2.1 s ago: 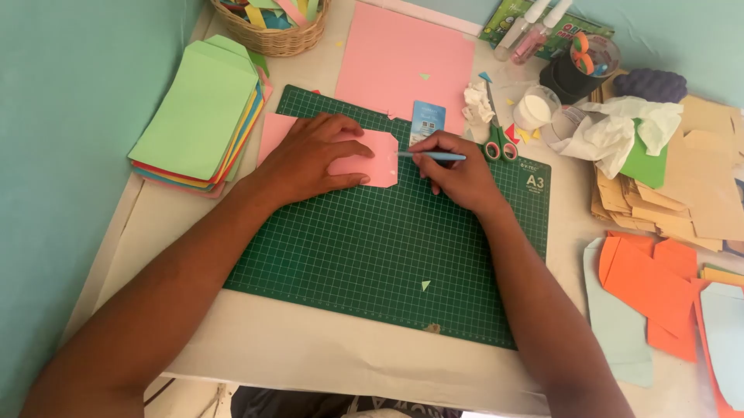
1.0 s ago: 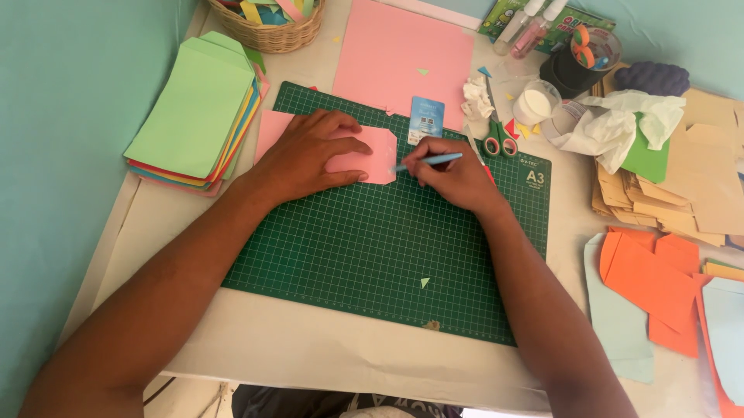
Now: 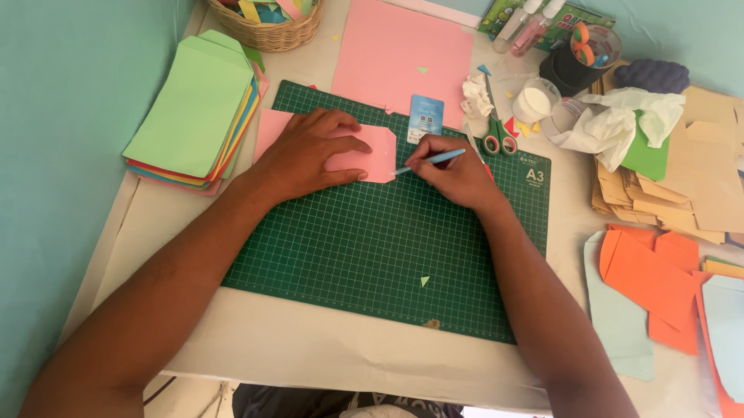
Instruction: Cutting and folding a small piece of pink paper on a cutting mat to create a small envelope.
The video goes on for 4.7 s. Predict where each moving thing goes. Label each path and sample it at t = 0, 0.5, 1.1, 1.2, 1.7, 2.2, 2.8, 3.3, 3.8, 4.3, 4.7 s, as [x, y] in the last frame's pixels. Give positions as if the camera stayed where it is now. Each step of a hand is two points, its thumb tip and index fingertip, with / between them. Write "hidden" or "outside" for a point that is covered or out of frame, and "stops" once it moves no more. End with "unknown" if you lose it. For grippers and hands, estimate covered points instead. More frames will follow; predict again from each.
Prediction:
right hand: [411, 162]/[410, 162] [413, 152]/[409, 153] [413, 162]/[411, 162] [408, 167]/[407, 167] [408, 162]/[405, 163] [406, 162]/[405, 164] [406, 167]/[407, 171] [407, 166]/[408, 170] [409, 168]/[412, 170] [403, 171]/[404, 173] [405, 148]/[403, 147]

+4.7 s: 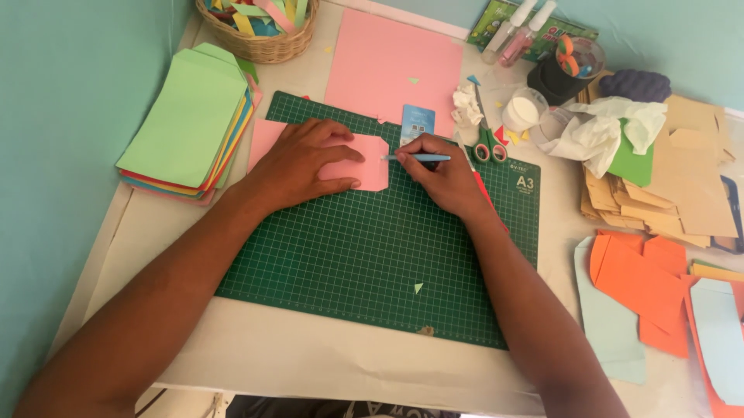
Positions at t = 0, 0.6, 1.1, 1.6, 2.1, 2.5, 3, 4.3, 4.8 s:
light blue glue spreader stick: [418, 157] [477, 123] [539, 104] stops
blue plastic card: [417, 125] [417, 125] [417, 125] [417, 125] [417, 125] [417, 132] [423, 143] [407, 169] [401, 170]
right hand: [397, 157]/[396, 156] [458, 116]/[461, 112] [538, 112]/[544, 106] [532, 112]/[540, 104] [541, 104]/[549, 96] [400, 133]/[446, 129] [417, 145]/[428, 123] [402, 167]/[411, 168] [396, 168]/[404, 169]

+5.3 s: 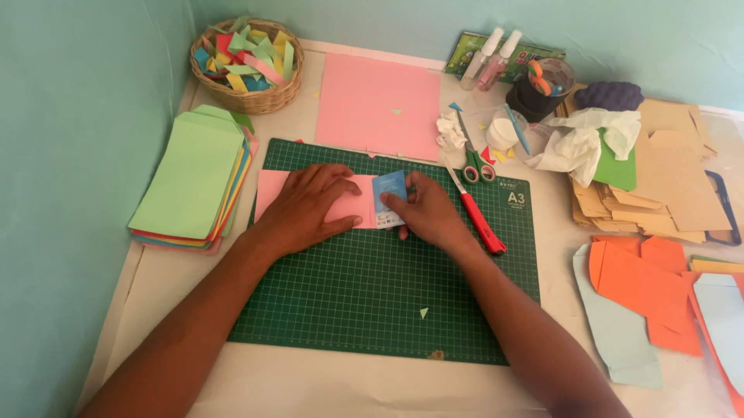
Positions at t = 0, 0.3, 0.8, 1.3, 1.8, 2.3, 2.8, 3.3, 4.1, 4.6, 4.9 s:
blue plastic card: [389, 199] [385, 200] [395, 198] [389, 196] [391, 202] [390, 201] [386, 204] [412, 198] [398, 192] stops
left hand: [356, 221]/[354, 195] [351, 217]/[352, 196] [353, 216]/[348, 197] [353, 216]/[349, 196] [351, 216]/[349, 196] [352, 216]/[348, 197] [352, 218]/[348, 196] [351, 224]/[354, 205] [350, 223]/[366, 213] stops
right hand: [387, 197]/[397, 198] [380, 197]/[390, 198] [390, 190]/[396, 200] [383, 188]/[386, 199] [387, 195]/[391, 205] [385, 194]/[387, 205] [380, 197]/[384, 206] [411, 205]/[410, 197] [386, 197]/[402, 187] [390, 189]/[404, 187] [393, 194]/[407, 192]

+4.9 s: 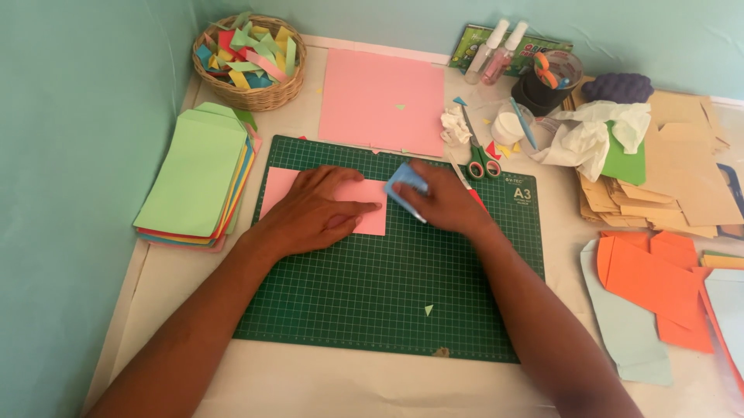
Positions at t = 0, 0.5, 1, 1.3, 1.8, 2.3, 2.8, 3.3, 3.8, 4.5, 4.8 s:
blue plastic card: [407, 190] [405, 190] [404, 196] [403, 190] [400, 192] [399, 189] [408, 180] [404, 200] [399, 189] [409, 211] [407, 219]
left hand: [356, 221]/[371, 213] [356, 221]/[371, 213] [355, 221]/[372, 214] [356, 221]/[373, 213] [356, 221]/[372, 214] [356, 221]/[372, 214] [355, 221]/[373, 212] [356, 220]/[367, 213] [356, 221]/[367, 213] [357, 221]/[364, 197] [357, 221]/[363, 198]
right hand: [397, 190]/[411, 188] [397, 186]/[412, 187] [393, 195]/[408, 192] [394, 188]/[409, 188] [389, 188]/[406, 189] [389, 183]/[404, 184] [400, 167]/[412, 175] [390, 199]/[405, 195] [385, 182]/[403, 179] [394, 210]/[406, 206] [389, 222]/[402, 212]

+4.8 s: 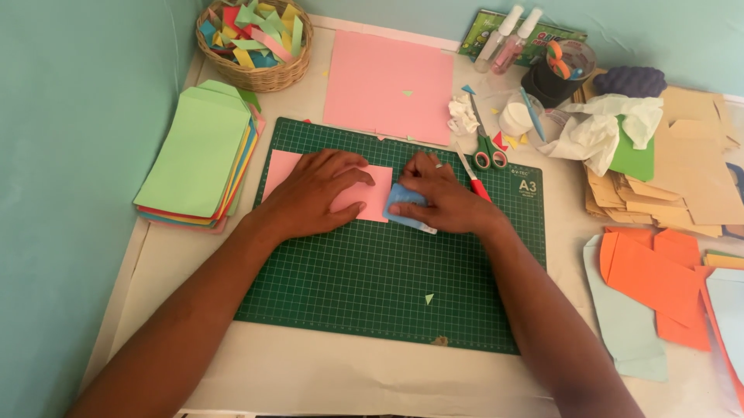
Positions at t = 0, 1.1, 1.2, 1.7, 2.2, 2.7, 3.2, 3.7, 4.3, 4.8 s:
blue plastic card: [410, 208] [412, 208] [411, 208] [407, 208] [408, 208] [405, 194] [406, 179] [413, 172] [414, 209] [415, 209]
right hand: [393, 210]/[406, 201] [394, 213]/[402, 205] [393, 209]/[403, 204] [388, 211]/[404, 204] [387, 212]/[402, 203] [387, 194]/[401, 189] [390, 175]/[408, 171] [403, 161]/[418, 162] [391, 214]/[410, 207] [393, 214]/[410, 207]

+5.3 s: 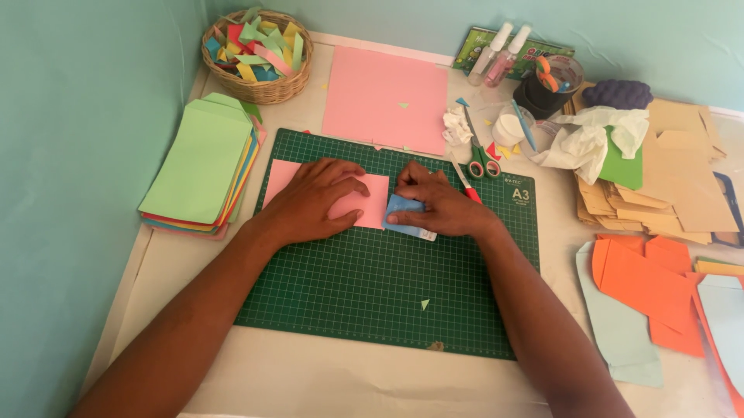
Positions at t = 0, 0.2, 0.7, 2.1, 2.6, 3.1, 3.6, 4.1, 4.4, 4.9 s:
blue plastic card: [410, 216] [410, 216] [408, 214] [405, 208] [404, 205] [404, 201] [404, 191] stops
right hand: [390, 223]/[402, 213] [390, 222]/[402, 215] [386, 218]/[403, 213] [384, 209]/[399, 206] [384, 204]/[397, 200] [385, 198]/[399, 196] [386, 186]/[405, 185] [386, 181]/[406, 183] stops

